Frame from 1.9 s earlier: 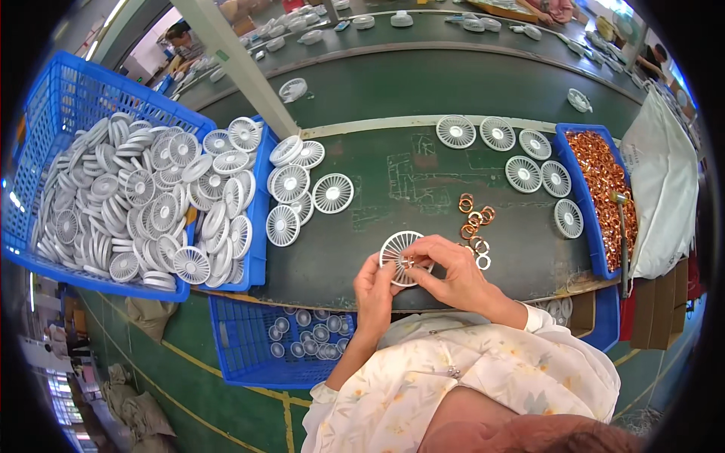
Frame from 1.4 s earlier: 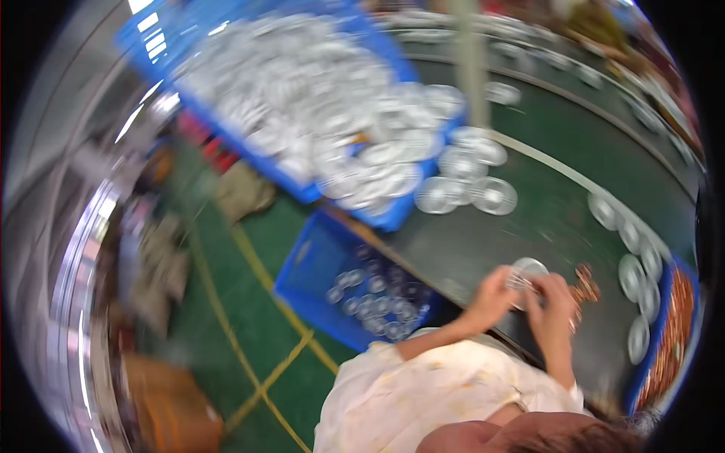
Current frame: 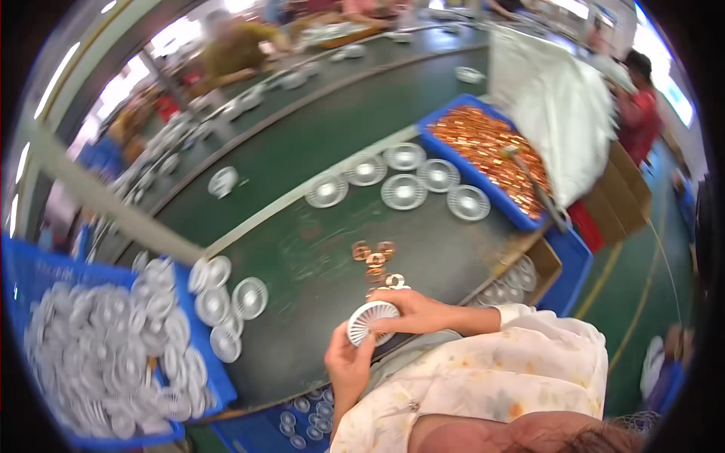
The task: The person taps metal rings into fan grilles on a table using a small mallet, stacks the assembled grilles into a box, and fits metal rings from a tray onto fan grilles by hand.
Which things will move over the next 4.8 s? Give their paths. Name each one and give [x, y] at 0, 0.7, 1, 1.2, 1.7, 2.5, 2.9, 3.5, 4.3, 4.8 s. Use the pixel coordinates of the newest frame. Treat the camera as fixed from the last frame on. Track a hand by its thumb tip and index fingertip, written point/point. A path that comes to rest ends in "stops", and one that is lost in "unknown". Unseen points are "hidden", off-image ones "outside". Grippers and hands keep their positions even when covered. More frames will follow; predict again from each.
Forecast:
white fan grille: [373, 324] [444, 224] stops
white fan grille: [249, 298] [249, 298] [249, 298] [269, 295] [294, 314] [325, 322] [325, 333] [339, 336] stops
copper metal ring: hidden [396, 243] [391, 251] [401, 248] [381, 271] [367, 287] [365, 288] [353, 307] [363, 308] [361, 306]
left hand: [372, 336]/[355, 315] [329, 322]/[308, 305] [293, 300]/[266, 287] [303, 298]/[286, 289] [290, 302]/[289, 300] [328, 310]/[322, 305] [332, 313]/[321, 301] [357, 317]/[357, 314] [361, 320]/[360, 317] [356, 316]/[356, 313]
right hand: [376, 326]/[371, 314] [413, 255]/[408, 243] [400, 261]/[399, 256] [410, 258]/[412, 253] [389, 271]/[375, 260] [371, 282]/[359, 277] [370, 285]/[358, 278] [367, 311]/[355, 302] [370, 312]/[359, 306] [369, 309]/[356, 299]

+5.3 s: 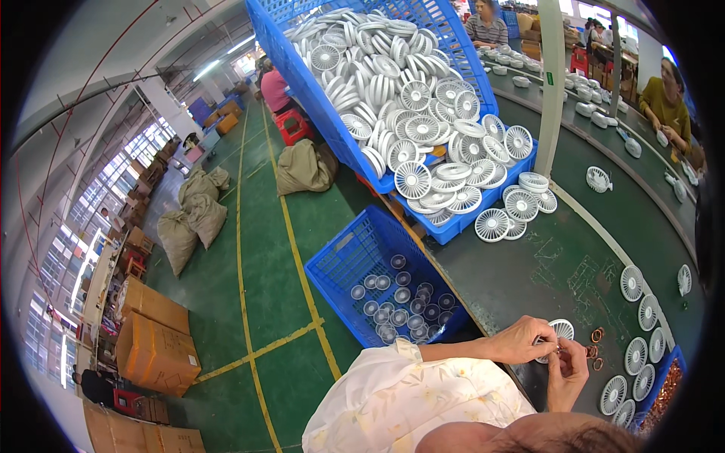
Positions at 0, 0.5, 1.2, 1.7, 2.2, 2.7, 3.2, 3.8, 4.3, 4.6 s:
white fan grille: [555, 340] [555, 337] [554, 338] [553, 319] [555, 331] [554, 343] [565, 330] [565, 341] [562, 345] [582, 319]
copper metal ring: [557, 347] [557, 347] [550, 347] [560, 341] [570, 361] [563, 373] [574, 335] [564, 339] [560, 350] hidden
left hand: [551, 348]/[550, 346] [551, 347]/[549, 344] [545, 344]/[544, 345] [546, 327]/[544, 326] [550, 327]/[559, 296] [548, 333]/[558, 331] [556, 327]/[565, 324] [555, 335]/[563, 334] [557, 345]/[563, 338] [579, 325]/[582, 314]
right hand: [551, 354]/[560, 342] [551, 353]/[559, 342] [547, 355]/[557, 342] [553, 349]/[563, 335] [569, 367]/[579, 353] [561, 380]/[572, 365] [568, 344]/[579, 332] [560, 346]/[568, 337] [555, 358]/[571, 345] [585, 378]/[593, 371]

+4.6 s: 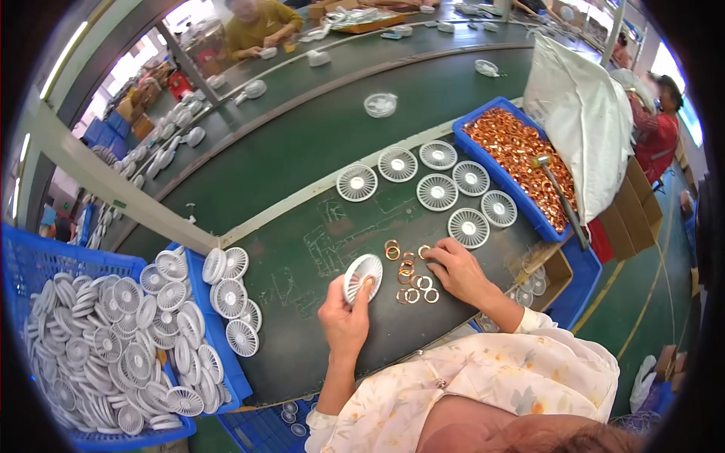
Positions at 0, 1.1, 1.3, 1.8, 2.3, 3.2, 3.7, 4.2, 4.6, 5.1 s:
white fan grille: [362, 279] [392, 214] stops
white fan grille: [241, 336] [241, 336] [241, 336] [241, 336] [241, 336] [241, 336] [241, 336] [250, 340] [263, 349] [344, 319]
copper metal ring: [425, 251] hidden hidden hidden hidden hidden [423, 258] [406, 269] [371, 303] [363, 317]
left hand: [368, 283]/[358, 274] [246, 383]/[222, 371] unknown
right hand: [431, 266]/[426, 256] [420, 220]/[417, 217] [421, 222]/[416, 219] [420, 225]/[414, 221] [421, 227]/[415, 223] [422, 232]/[417, 230] [425, 258]/[419, 252] [417, 268]/[408, 262] [379, 306]/[366, 293] [370, 324]/[357, 310]

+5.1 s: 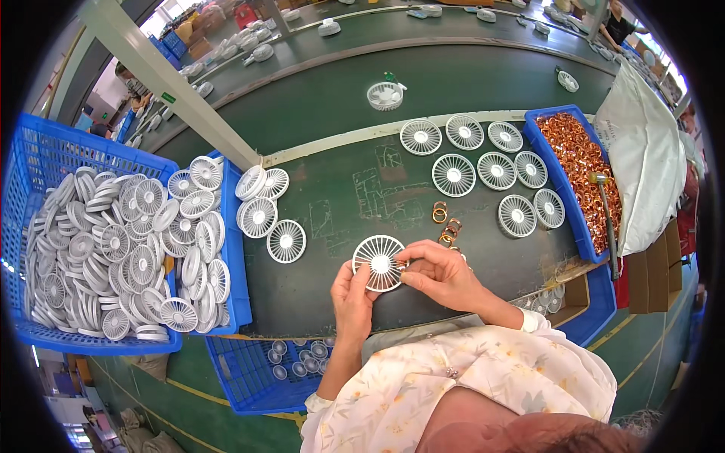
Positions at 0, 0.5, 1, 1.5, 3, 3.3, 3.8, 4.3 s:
white fan grille: [379, 263] [390, 269] [408, 290] [428, 282] [377, 150] stops
white fan grille: [250, 182] [250, 182] [250, 182] [250, 182] [272, 191] [289, 201] [301, 206] [390, 255]
copper metal ring: [402, 265] [392, 271] [408, 279] [423, 286] hidden hidden hidden hidden
copper metal ring: hidden hidden hidden hidden [431, 240] [432, 248] [432, 248] [407, 258]
left hand: [362, 265]/[370, 259] [377, 267]/[383, 261] [390, 272]/[400, 275] [423, 286]/[421, 269] [297, 198]/[281, 185] [305, 213]/[288, 204] [306, 215]/[284, 199] [370, 251]/[378, 247]
right hand: [406, 275]/[397, 257] [398, 278]/[391, 265] [409, 302]/[402, 291] [427, 280]/[414, 272] [439, 240]/[433, 239] [439, 249]/[428, 241] [436, 252]/[426, 240] [411, 267]/[405, 247]

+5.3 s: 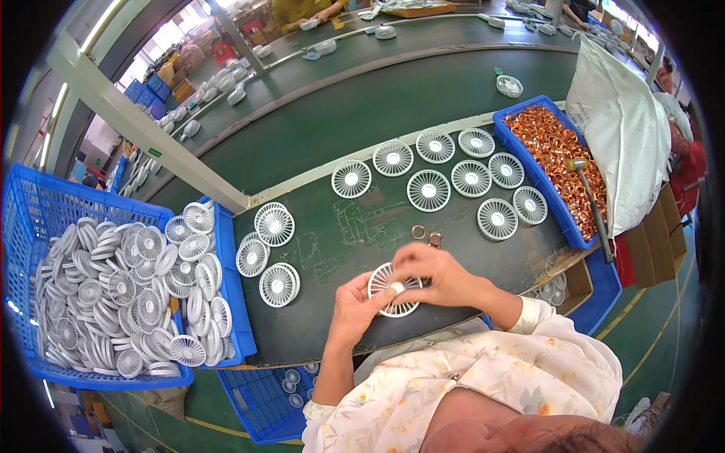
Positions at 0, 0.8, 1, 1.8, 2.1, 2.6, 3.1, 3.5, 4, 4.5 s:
white fan grille: [394, 290] [379, 204] stops
white fan grille: [275, 226] [271, 222] [281, 228] [380, 272] [387, 274] [390, 295] [389, 245] [455, 229] stops
copper metal ring: hidden [429, 238] [410, 256] [399, 275] [391, 275] hidden hidden hidden hidden hidden
copper metal ring: hidden hidden hidden hidden hidden hidden [439, 241] [435, 249] [428, 259] [403, 282]
left hand: [389, 282]/[390, 274] [303, 220]/[268, 204] [292, 235]/[260, 215] [363, 273]/[371, 267] [373, 276]/[380, 270] [374, 287]/[384, 286] [394, 256]/[387, 242] [448, 243]/[457, 227] [358, 247]/[341, 228] [290, 287]/[284, 280]
right hand: [400, 297]/[392, 275] [431, 237]/[431, 238] [419, 249]/[414, 250] [403, 280]/[393, 263] [393, 282]/[388, 265] [394, 307]/[387, 296] [449, 254]/[444, 245] [404, 290]/[401, 279] [431, 268]/[429, 265] [406, 280]/[400, 275]

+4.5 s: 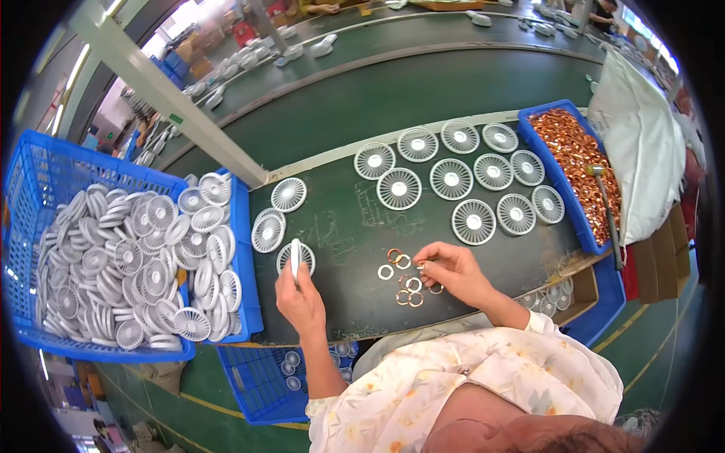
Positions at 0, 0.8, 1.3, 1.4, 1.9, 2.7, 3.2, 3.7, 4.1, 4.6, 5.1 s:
white fan grille: [296, 258] [396, 258] [402, 258] [404, 260] [373, 251] [421, 231] stops
white fan grille: [297, 262] [297, 262] [297, 262] [297, 262] [297, 262] [297, 262] [315, 262] [378, 263] [393, 261] [397, 274] [369, 247]
copper metal ring: [420, 267] [406, 259] [407, 261] [405, 262] hidden hidden hidden hidden hidden hidden hidden
copper metal ring: hidden hidden hidden hidden hidden [433, 276] [426, 271] [401, 265] [396, 263] hidden hidden
left hand: [304, 265]/[298, 258] [392, 271]/[388, 254] [407, 276]/[399, 255] [406, 278]/[398, 256] [376, 252]/[370, 246] [404, 244]/[394, 223] [329, 265]/[308, 255] [353, 263]/[370, 259] [374, 264]/[385, 258] [378, 267]/[388, 265] [372, 249]/[361, 239]
right hand: [423, 266]/[417, 260] [410, 268]/[407, 251] [409, 267]/[407, 253] [410, 269]/[406, 256] [435, 260]/[434, 239] [439, 272]/[439, 270] [426, 271]/[421, 264] [401, 275]/[392, 255] [398, 272]/[394, 258] [399, 283]/[395, 269] [425, 273]/[425, 238]

